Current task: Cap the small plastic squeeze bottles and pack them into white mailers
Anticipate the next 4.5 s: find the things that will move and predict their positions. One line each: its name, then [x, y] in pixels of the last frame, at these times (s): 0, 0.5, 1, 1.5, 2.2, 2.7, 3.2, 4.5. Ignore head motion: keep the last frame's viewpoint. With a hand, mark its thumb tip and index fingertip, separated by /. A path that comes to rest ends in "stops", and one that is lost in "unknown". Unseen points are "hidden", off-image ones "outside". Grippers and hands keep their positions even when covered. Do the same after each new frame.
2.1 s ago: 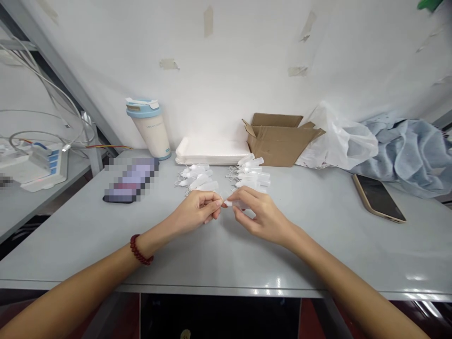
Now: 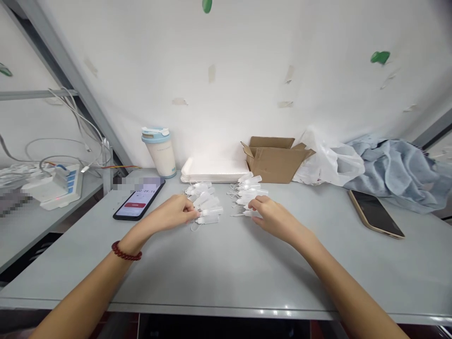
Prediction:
small translucent squeeze bottle: [209, 219] [226, 223] stops
small translucent squeeze bottle: [251, 214] [248, 219] [248, 214] [247, 212] [246, 216] [247, 216] [247, 217] [239, 221]
left hand: [201, 214]/[186, 224] [216, 211]/[205, 222] [229, 222]/[229, 221] [223, 217]/[224, 220] [226, 216]/[226, 224] [226, 216]/[223, 226] [225, 217]/[223, 225] [229, 220]/[223, 228]
right hand: [259, 215]/[252, 213] [251, 221]/[247, 222] [244, 218]/[241, 213] [243, 216]/[240, 212] [242, 217]/[235, 220] [242, 217]/[236, 221] [242, 217]/[237, 220] [235, 221]/[232, 232]

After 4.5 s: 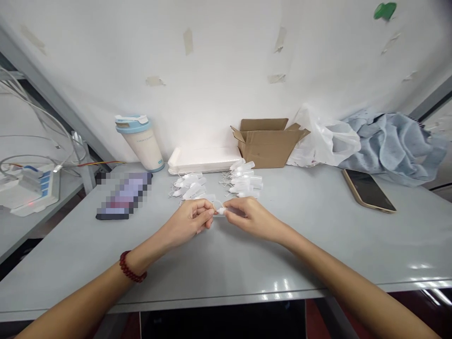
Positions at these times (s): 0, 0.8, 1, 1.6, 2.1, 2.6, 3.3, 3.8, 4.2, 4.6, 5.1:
small translucent squeeze bottle: [230, 212] [229, 210] [228, 212] [224, 210] [202, 200] [196, 202] [202, 203] stops
small translucent squeeze bottle: hidden hidden hidden hidden [248, 191] [248, 191] [245, 195] [241, 205] [232, 207] [224, 204] [225, 205]
left hand: [219, 211]/[214, 220] [217, 211]/[214, 215] [218, 214]/[215, 218] [213, 211]/[209, 217] [191, 200]/[184, 208] [186, 206]/[176, 216] [194, 197]/[181, 212] [204, 200]/[202, 207] [211, 205]/[212, 212] [209, 199]/[214, 211] [211, 197]/[209, 213]
right hand: [226, 212]/[224, 223] [225, 211]/[222, 218] [225, 213]/[227, 225] [219, 213]/[215, 206] [224, 218]/[216, 208] [233, 200]/[229, 200] [252, 200]/[249, 195] [244, 207]/[242, 205] [233, 211]/[234, 207] [231, 208]/[227, 203] [231, 209]/[226, 204]

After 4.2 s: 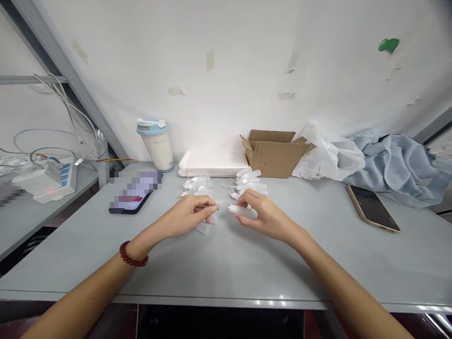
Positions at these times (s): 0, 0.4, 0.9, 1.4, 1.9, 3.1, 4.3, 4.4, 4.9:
small translucent squeeze bottle: [242, 210] [238, 206] [239, 206] [244, 209] [237, 211] [204, 165] hidden hidden hidden
left hand: [219, 208]/[219, 215] [218, 202]/[221, 213] [220, 200]/[217, 215] [221, 204]/[220, 217] [223, 210]/[221, 224] [181, 174]/[183, 181] [214, 206]/[212, 212] [214, 200]/[215, 197] [218, 204]/[219, 213]
right hand: [239, 216]/[240, 212] [238, 212]/[234, 207] [238, 213]/[233, 208] [238, 214]/[232, 209] [234, 215]/[230, 213] [243, 200]/[243, 193] [246, 192]/[241, 195] [246, 191]/[239, 196] [239, 197]/[236, 203]

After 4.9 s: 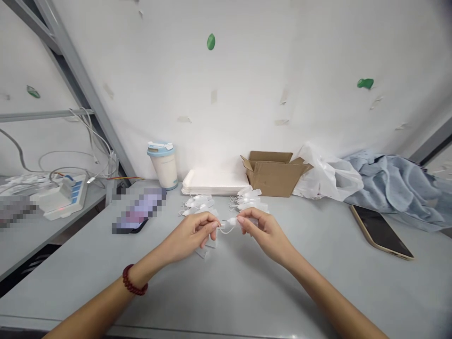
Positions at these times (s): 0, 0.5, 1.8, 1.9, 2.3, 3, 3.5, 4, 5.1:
small translucent squeeze bottle: [241, 221] [240, 224] [236, 242] [236, 242] [239, 226] [205, 189] hidden hidden hidden
small translucent squeeze bottle: hidden hidden hidden hidden hidden [247, 207] [247, 212] [240, 211] [237, 219]
left hand: [219, 224]/[220, 233] [218, 223]/[222, 230] [221, 246]/[218, 259] [223, 245]/[220, 256] [222, 230]/[224, 227] [191, 201]/[191, 205] [219, 231]/[219, 236] [217, 224]/[218, 215] [219, 227]/[218, 239]
right hand: [239, 217]/[236, 223] [237, 220]/[234, 227] [227, 242]/[230, 246] [227, 240]/[229, 244] [235, 223]/[233, 226] [246, 214]/[245, 199] [249, 216]/[242, 211] [246, 208]/[242, 211] [244, 209]/[245, 222]

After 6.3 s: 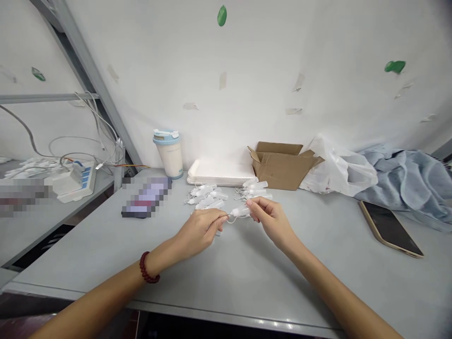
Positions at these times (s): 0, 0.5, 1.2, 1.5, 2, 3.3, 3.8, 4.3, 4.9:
small translucent squeeze bottle: [241, 212] [236, 218] [241, 213] [239, 217] [240, 213] [216, 197] [222, 195] hidden hidden
small translucent squeeze bottle: hidden hidden hidden hidden hidden [255, 215] [254, 212] [244, 208] [247, 206]
left hand: [224, 217]/[223, 230] [221, 223]/[222, 234] [224, 217]/[228, 218] [223, 220]/[227, 225] [224, 219]/[228, 222] [195, 194]/[195, 198] [207, 200]/[210, 205] [223, 214]/[226, 218] [228, 216]/[227, 223]
right hand: [248, 200]/[251, 215] [241, 209]/[240, 219] [249, 202]/[251, 217] [245, 207]/[248, 222] [246, 208]/[240, 213] [262, 211]/[255, 208] [261, 217]/[254, 214] [250, 207]/[244, 208] [253, 199]/[253, 212]

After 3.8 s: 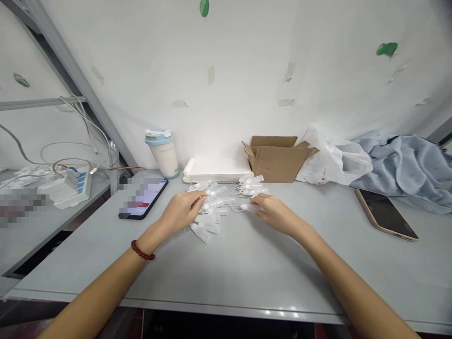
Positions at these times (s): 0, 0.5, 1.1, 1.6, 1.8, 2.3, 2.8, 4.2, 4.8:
small translucent squeeze bottle: [250, 207] [239, 204] [241, 201] [239, 205] [238, 206] [237, 206] [237, 208] [202, 188] [204, 186]
left hand: [203, 198]/[206, 202] [218, 211]/[222, 214] [224, 212]/[223, 220] [225, 207]/[223, 216] [223, 207]/[221, 218] [223, 209]/[221, 217] [225, 209]/[223, 218] [193, 186]/[190, 197] [198, 191]/[198, 198]
right hand: [257, 211]/[251, 209] [245, 203]/[240, 203] [248, 194]/[248, 207] [247, 197]/[247, 210] [245, 198]/[245, 210] [245, 197]/[247, 210] [244, 198]/[252, 214] [261, 196]/[254, 193] [258, 201]/[255, 197]

